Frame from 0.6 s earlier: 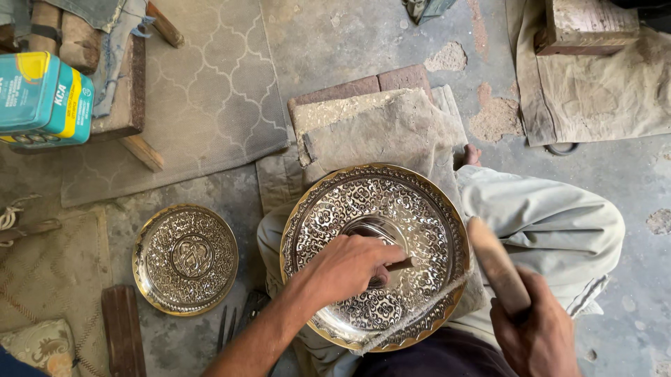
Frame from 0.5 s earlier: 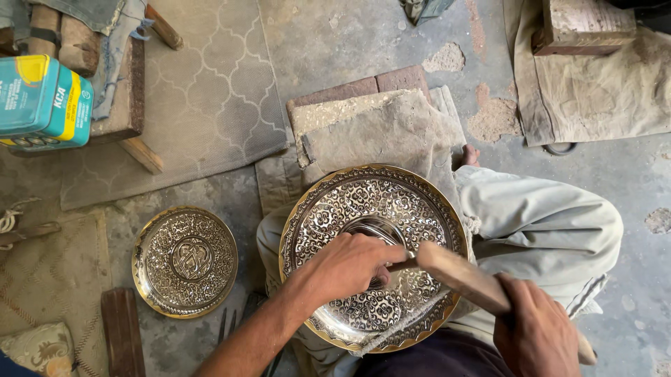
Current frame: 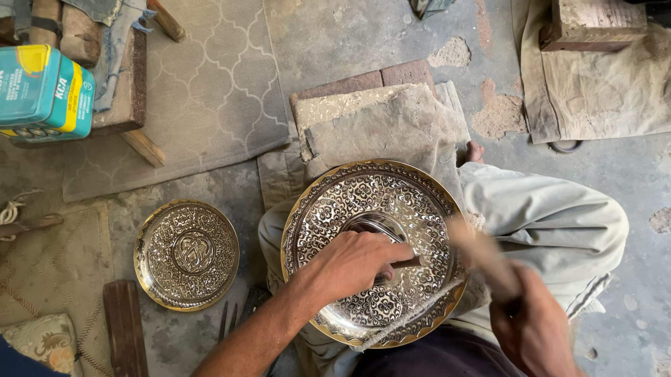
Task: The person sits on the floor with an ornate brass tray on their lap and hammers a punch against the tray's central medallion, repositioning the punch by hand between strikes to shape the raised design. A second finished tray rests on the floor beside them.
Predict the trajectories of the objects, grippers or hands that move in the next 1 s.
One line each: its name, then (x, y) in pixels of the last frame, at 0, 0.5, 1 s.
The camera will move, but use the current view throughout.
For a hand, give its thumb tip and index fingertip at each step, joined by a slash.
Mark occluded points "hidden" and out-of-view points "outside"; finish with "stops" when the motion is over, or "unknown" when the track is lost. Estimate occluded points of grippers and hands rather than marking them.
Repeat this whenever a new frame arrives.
wooden striking stick: (489, 267) (531, 255) (489, 268)
small metal punch: (404, 263) (397, 249) (397, 251)
left hand: (389, 274)/(406, 261) (383, 262)/(395, 246) (378, 263)/(400, 243)
right hand: (496, 302)/(502, 264) (505, 286)/(528, 256) (505, 294)/(507, 260)

